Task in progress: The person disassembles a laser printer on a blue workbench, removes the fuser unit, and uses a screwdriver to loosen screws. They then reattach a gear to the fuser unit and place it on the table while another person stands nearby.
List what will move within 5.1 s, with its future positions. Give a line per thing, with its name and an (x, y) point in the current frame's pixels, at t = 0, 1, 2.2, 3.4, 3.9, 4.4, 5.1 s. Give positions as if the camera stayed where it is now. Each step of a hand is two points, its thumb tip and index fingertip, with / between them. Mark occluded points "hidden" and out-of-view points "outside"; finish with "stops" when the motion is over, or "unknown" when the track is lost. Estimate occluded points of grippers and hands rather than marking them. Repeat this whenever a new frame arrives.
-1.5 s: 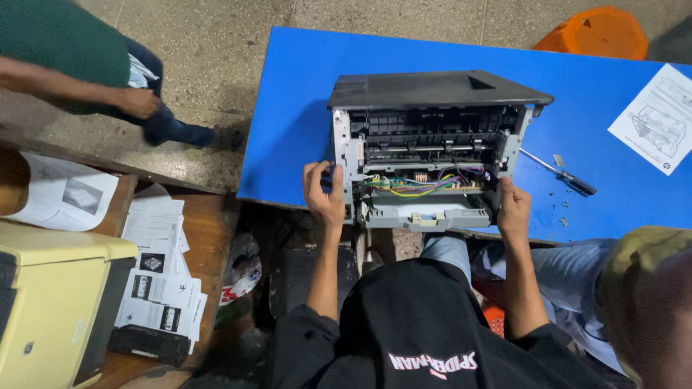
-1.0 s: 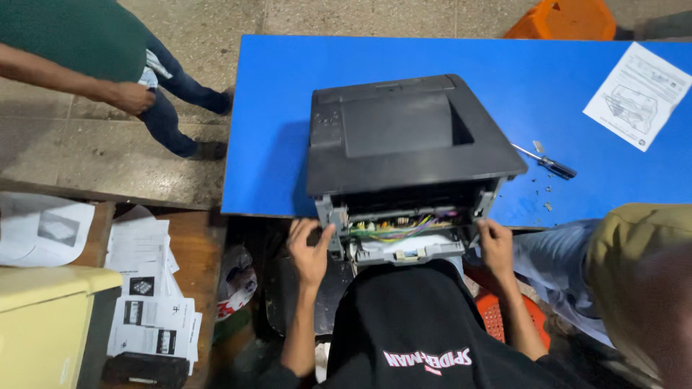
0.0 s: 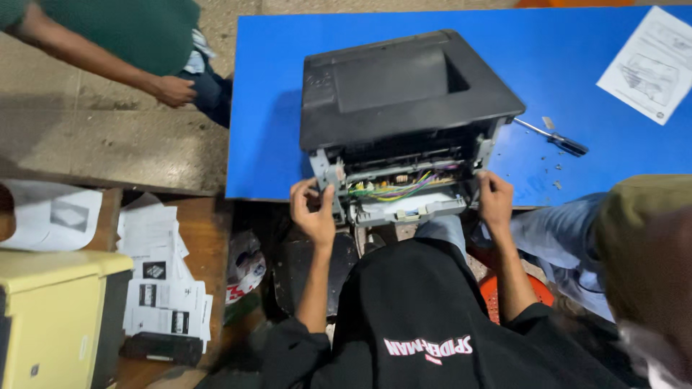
black laser printer: (402, 128) (409, 122) (406, 119) (400, 111) stops
left hand: (331, 188)/(316, 186) (368, 195)/(356, 180) (343, 167)/(303, 155) (323, 188)/(320, 189) stops
right hand: (480, 174)/(479, 180) (486, 155)/(488, 175) (483, 134)/(489, 141) (349, 157)/(355, 152) stops

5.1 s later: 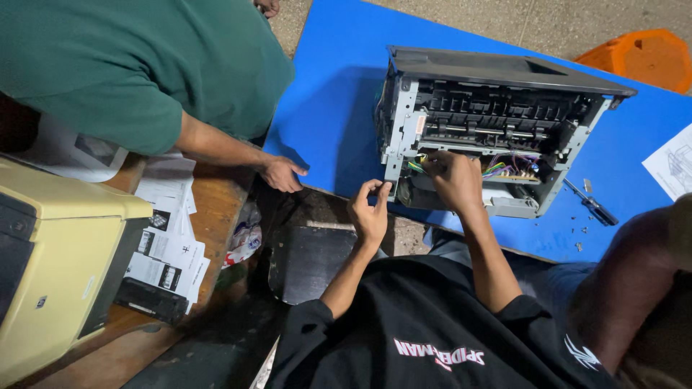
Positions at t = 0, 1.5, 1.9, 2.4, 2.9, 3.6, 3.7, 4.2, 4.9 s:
left hand: (388, 183)/(381, 183) (386, 183)/(378, 182) (388, 183)/(379, 183) (391, 186)/(383, 187) (393, 185)/(384, 185) (389, 187)/(379, 187) (389, 185)/(379, 186) (388, 185)/(378, 185) (387, 197)/(379, 197)
right hand: (425, 165)/(429, 159) (426, 163)/(431, 160) (418, 210)/(425, 205) (587, 201)/(604, 195) (565, 187)/(576, 167) (585, 179)/(597, 175) (553, 185)/(561, 178) (526, 175)/(526, 174) (539, 174)/(543, 167)

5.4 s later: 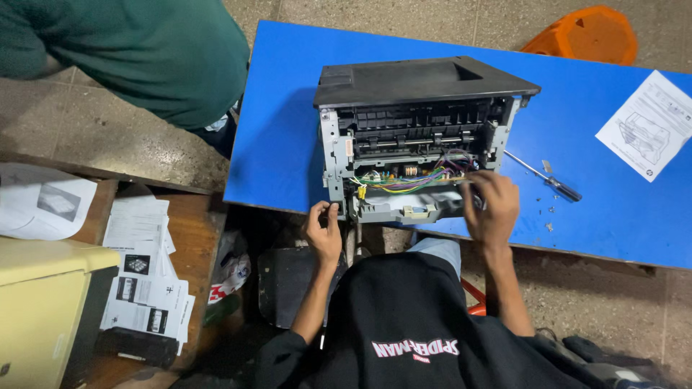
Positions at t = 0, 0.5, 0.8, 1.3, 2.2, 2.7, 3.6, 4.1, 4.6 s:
right hand: (465, 184)/(469, 179) (454, 181)/(456, 177) (453, 182)/(460, 177) (462, 185)/(464, 169) (484, 180)/(486, 175) (484, 178)/(482, 172) (470, 176)/(475, 172) (470, 167)/(473, 166) (483, 176)/(489, 176)

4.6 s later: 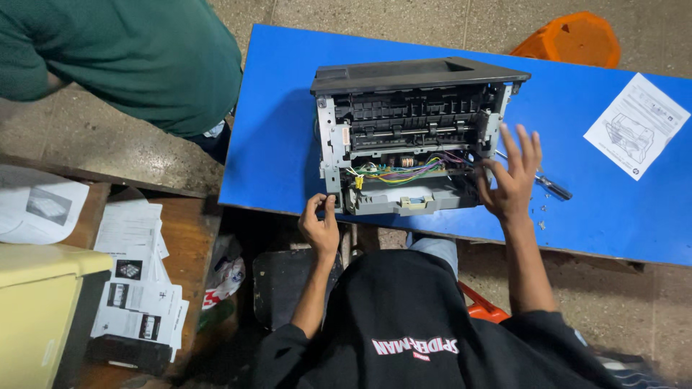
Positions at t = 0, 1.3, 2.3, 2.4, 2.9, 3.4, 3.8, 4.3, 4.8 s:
long screwdriver with dark handle: (537, 178) (537, 178) (535, 173) (535, 172) (577, 171) (591, 179) (589, 183) (646, 191) (546, 184)
left hand: (331, 196)/(324, 197) (332, 195)/(326, 196) (334, 196)/(326, 198) (334, 196)/(327, 197) (333, 191)/(326, 193) (330, 192)/(323, 194) (329, 193)/(321, 195) (328, 202)/(321, 203) (333, 223)/(325, 221)
right hand: (477, 165)/(482, 165) (484, 174)/(488, 161) (516, 162)/(515, 154) (519, 156)/(514, 151) (608, 153)/(633, 138) (587, 164)/(579, 170) (623, 171)/(634, 178) (588, 208)/(570, 216) (474, 210)/(494, 224)

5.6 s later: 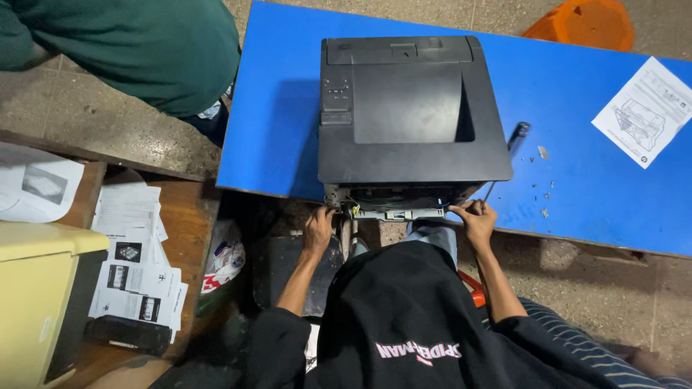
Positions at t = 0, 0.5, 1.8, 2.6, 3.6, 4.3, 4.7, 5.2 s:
long screwdriver with dark handle: (503, 164) hidden (471, 265) (466, 264) (472, 257) (470, 257) stops
left hand: (332, 210)/(328, 207) (332, 201)/(333, 196) (464, 200)/(468, 207) (463, 199)/(465, 207) (469, 219)/(471, 220) (470, 225)/(466, 228) (469, 225)/(481, 224) (465, 226)/(475, 219)
right hand: (452, 205)/(466, 210) (442, 196)/(451, 184) (493, 285)/(471, 269) (470, 287)/(466, 267) (467, 297)/(477, 284) (460, 297)/(474, 286) (489, 300)/(476, 284) (494, 297)/(479, 280)

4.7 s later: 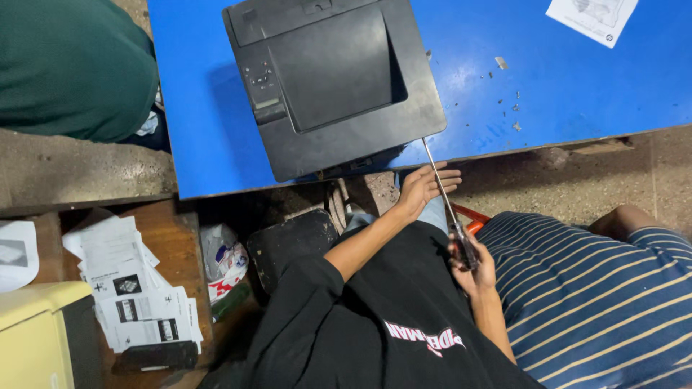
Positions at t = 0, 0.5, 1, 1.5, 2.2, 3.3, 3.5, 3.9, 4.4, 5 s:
left hand: (432, 171)/(445, 166) (429, 173)/(438, 162) (418, 144)/(429, 139) (414, 142)/(427, 141) (419, 147)/(427, 142) (414, 143)/(424, 142) (415, 145)/(424, 143) (419, 144)/(427, 141) (417, 143)/(425, 140) (425, 147)/(436, 147)
right hand: (474, 239)/(457, 227) (476, 235)/(459, 222) (452, 245)/(456, 230) (457, 247)/(460, 236) (460, 246)/(461, 235) (460, 244)/(460, 234) (461, 245)/(460, 233) (463, 244)/(463, 233) (462, 245)/(462, 235) (467, 247)/(467, 238)

